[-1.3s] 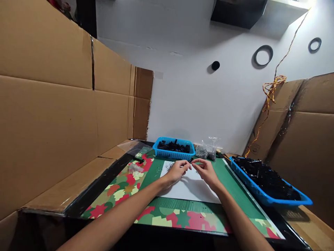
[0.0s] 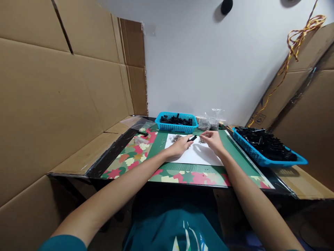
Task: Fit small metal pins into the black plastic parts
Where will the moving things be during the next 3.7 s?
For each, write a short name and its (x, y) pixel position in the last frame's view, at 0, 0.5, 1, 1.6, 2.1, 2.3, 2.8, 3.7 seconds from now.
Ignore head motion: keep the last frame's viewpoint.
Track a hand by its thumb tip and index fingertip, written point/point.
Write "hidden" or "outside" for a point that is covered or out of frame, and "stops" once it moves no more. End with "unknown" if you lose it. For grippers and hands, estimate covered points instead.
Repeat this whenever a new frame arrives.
black plastic part: (193, 139) (193, 142) (194, 143) (195, 143) (195, 143) (196, 143) (196, 146) (197, 147)
left hand: (194, 141)/(195, 135) (195, 143)/(196, 148) (196, 146)/(198, 146) (197, 145)/(196, 150) (196, 144)/(190, 150) stops
right hand: (199, 136)/(200, 138) (199, 143)/(199, 145) (199, 144)/(200, 146) (199, 143)/(201, 146) (199, 144)/(198, 146) (199, 143)/(199, 145) (215, 124)/(202, 138) (200, 130)/(203, 145)

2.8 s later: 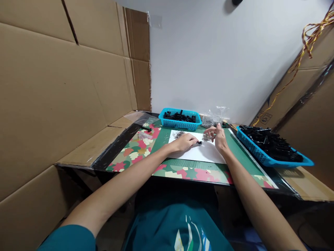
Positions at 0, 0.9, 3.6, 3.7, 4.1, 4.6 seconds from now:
black plastic part: hidden hidden hidden hidden (177, 106) (189, 124)
right hand: (220, 121)/(206, 135) (203, 127)/(205, 142) (207, 129)/(207, 130) (206, 131)/(205, 133) (204, 139)/(201, 140) (205, 139)/(200, 139)

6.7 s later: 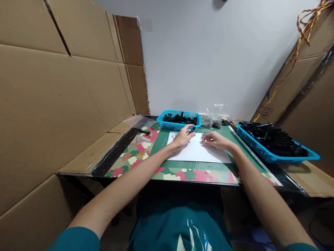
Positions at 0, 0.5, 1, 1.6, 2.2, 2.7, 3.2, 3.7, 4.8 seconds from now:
black plastic part: (192, 130) (190, 132) (190, 132) (193, 135) (194, 135) (195, 136) (195, 134) (196, 135) (197, 141)
left hand: (195, 133)/(195, 126) (195, 135)/(196, 129) (195, 134)/(195, 132) (196, 137)/(197, 137) (195, 139)/(199, 140) (200, 138)/(199, 142) (199, 138)/(199, 141) (198, 138)/(202, 134) (196, 146)/(199, 145)
right hand: (201, 143)/(203, 145) (201, 144)/(203, 147) (200, 142)/(203, 144) (202, 144)/(204, 146) (200, 144)/(203, 146) (198, 141)/(200, 140) (199, 136)/(200, 139) (202, 133)/(205, 136) (203, 139)/(204, 142)

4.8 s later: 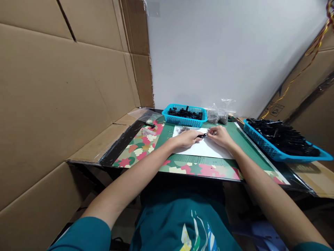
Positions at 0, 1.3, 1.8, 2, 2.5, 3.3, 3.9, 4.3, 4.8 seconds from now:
black plastic part: (202, 135) (203, 136) (203, 138) (203, 138) (204, 138) (183, 113) (184, 118) (190, 123) (192, 126)
left hand: (201, 140)/(203, 139) (202, 140)/(207, 138) (203, 142)/(210, 140) (204, 142)/(210, 141) (204, 141)/(210, 142) (186, 114)/(188, 107) (187, 118)/(192, 118) (191, 124)/(196, 125) (197, 131)/(197, 131)
right hand: (208, 134)/(208, 137) (215, 121)/(209, 130) (213, 119)/(212, 136) (214, 118)/(215, 135) (210, 120)/(214, 135) (209, 118)/(204, 129) (195, 135)/(195, 136) (196, 134)/(198, 136) (194, 129)/(198, 131)

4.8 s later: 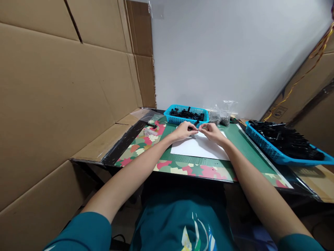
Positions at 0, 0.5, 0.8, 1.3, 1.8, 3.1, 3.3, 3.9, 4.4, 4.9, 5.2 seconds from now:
left hand: (198, 132)/(198, 132) (198, 132)/(199, 128) (196, 130)/(198, 130) (198, 129)/(197, 129) (197, 126)/(196, 127) (196, 125)/(196, 128) (197, 124)/(196, 127) (197, 125)/(196, 127) (198, 128)/(196, 112) (199, 131)/(202, 125) (199, 121)/(200, 123)

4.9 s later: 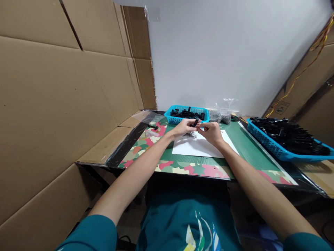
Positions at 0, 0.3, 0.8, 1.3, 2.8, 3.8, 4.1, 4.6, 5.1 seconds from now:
black plastic part: (196, 123) (195, 122) (196, 121) (195, 123) (194, 128) (205, 136) (207, 138) stops
left hand: (199, 130)/(202, 124) (199, 120)/(200, 122) (199, 120)/(201, 123) (198, 122)/(198, 126) (198, 123)/(202, 126) (200, 136)/(201, 135) (202, 140)/(204, 138) (202, 141)/(206, 141) (203, 141)/(206, 141)
right hand: (198, 128)/(197, 130) (198, 128)/(198, 130) (196, 129)/(200, 133) (194, 129)/(196, 133) (197, 125)/(196, 128) (210, 114)/(204, 128) (212, 113)/(210, 131) (206, 116)/(207, 133) (208, 116)/(208, 133)

